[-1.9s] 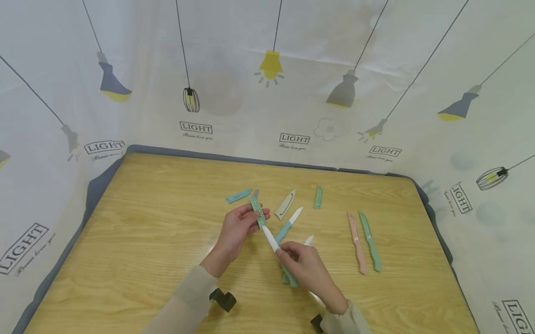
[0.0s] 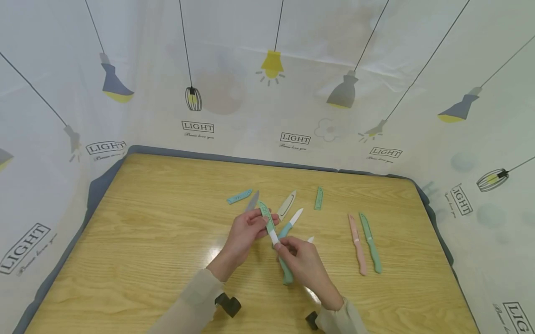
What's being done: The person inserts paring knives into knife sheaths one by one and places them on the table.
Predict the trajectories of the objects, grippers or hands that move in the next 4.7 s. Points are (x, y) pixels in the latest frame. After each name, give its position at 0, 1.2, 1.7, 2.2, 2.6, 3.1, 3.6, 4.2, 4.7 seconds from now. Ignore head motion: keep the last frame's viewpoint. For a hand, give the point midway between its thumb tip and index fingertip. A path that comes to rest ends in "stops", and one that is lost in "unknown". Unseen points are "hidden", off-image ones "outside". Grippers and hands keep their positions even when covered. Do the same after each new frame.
green paring knife with slim handle: (278, 246) (277, 245) (277, 243) (282, 242) (303, 238) (354, 235) (379, 240) (386, 242) (384, 243)
long green knife sheath: (267, 216) (267, 218) (268, 220) (270, 222) (293, 217) (347, 216) (374, 221) (380, 224) (378, 226)
left hand: (270, 212) (270, 213) (271, 215) (271, 215) (264, 211) (243, 207) (229, 205) (224, 206) (224, 205)
right hand: (275, 242) (276, 242) (275, 240) (278, 239) (301, 236) (350, 233) (374, 235) (382, 237) (381, 239)

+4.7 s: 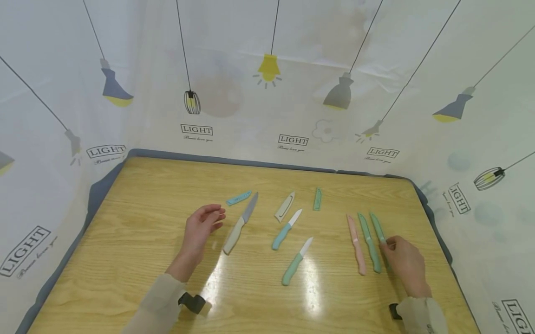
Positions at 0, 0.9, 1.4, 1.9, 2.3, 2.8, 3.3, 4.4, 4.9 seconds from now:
blue knife sheath: (239, 199) (239, 199) (242, 197) (243, 197) (241, 196) (236, 187) (233, 190) (236, 211) (237, 215)
left hand: (223, 207) (232, 192) (241, 192) (244, 195) (241, 196) (238, 187) (238, 190) (242, 208) (242, 211)
right hand: (380, 239) (383, 237) (375, 237) (370, 239) (366, 238) (350, 231) (331, 227) (287, 229) (285, 230)

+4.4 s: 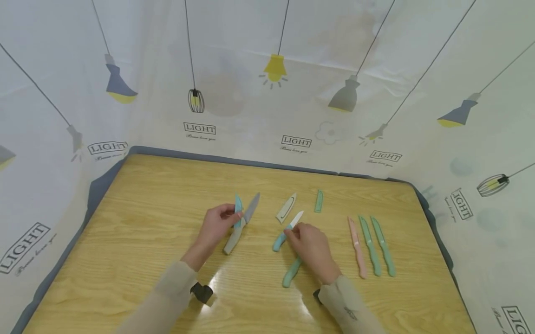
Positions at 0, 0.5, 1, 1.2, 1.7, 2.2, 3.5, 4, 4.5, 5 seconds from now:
blue paring knife: (290, 227) (288, 227) (291, 228) (292, 227) (297, 223) (300, 228) (295, 242) (288, 246) (283, 249) (280, 250)
blue knife sheath: (238, 212) (239, 215) (239, 216) (239, 216) (242, 217) (245, 215) (254, 214) stops
left hand: (244, 209) (244, 211) (245, 213) (245, 213) (246, 213) (250, 212) (258, 210) stops
right hand: (289, 230) (287, 232) (291, 233) (292, 233) (296, 227) (299, 228) (292, 240) (286, 244) (281, 248) (280, 249)

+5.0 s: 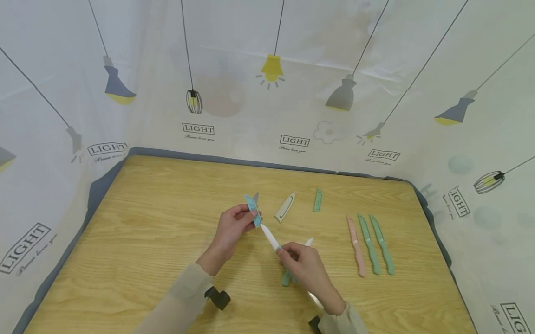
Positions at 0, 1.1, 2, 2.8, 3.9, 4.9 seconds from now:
blue knife sheath: (254, 212) (255, 213) (257, 214) (261, 215) (260, 215) (265, 223)
left hand: (258, 208) (259, 210) (261, 211) (266, 214) (265, 213) (269, 219)

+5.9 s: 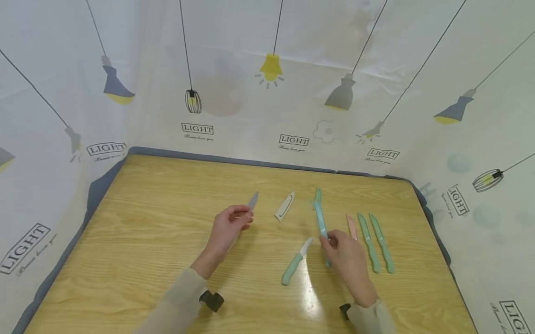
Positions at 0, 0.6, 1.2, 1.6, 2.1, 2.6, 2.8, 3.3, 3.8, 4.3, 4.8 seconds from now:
blue paring knife: (324, 233) (341, 243) stops
blue knife sheath: (319, 214) (336, 225) stops
short green knife sheath: (318, 197) (318, 197) (318, 197) (318, 197) (318, 197) (318, 197) (318, 197) (317, 195) (317, 197) (309, 202) (272, 230)
left hand: (252, 210) (244, 208) (246, 209) (250, 208) (279, 199) (271, 205) (257, 206) (233, 211) (232, 210) (233, 210) (241, 211)
right hand: (321, 234) (337, 244) (339, 247) (338, 246) (337, 230) (329, 210) (324, 204) (317, 205) (316, 205) (308, 203) (277, 227)

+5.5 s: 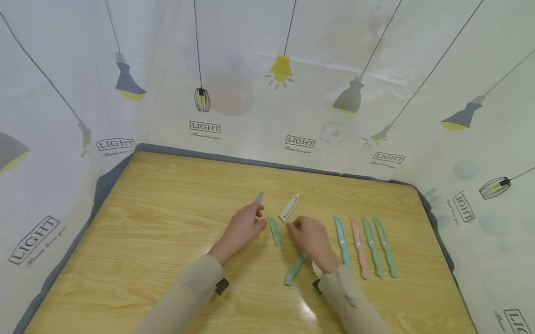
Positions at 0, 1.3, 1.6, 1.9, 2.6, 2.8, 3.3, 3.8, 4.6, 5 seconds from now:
green paring knife with curved handle: (298, 262) (298, 262) (298, 262) (298, 262) (299, 260) (299, 260) (299, 259) (298, 253) (290, 247) (288, 248)
short green knife sheath: (275, 232) hidden (269, 216) (266, 216) (261, 218) (261, 218) (260, 217) (259, 215) stops
left hand: (266, 213) (268, 220) (268, 223) (268, 217) (267, 211) (266, 211) (265, 209) (263, 206) (262, 202) (262, 202)
right hand: (289, 224) (309, 227) (307, 234) (305, 246) (299, 258) (297, 257) (300, 259) (297, 249) (289, 244) (288, 244)

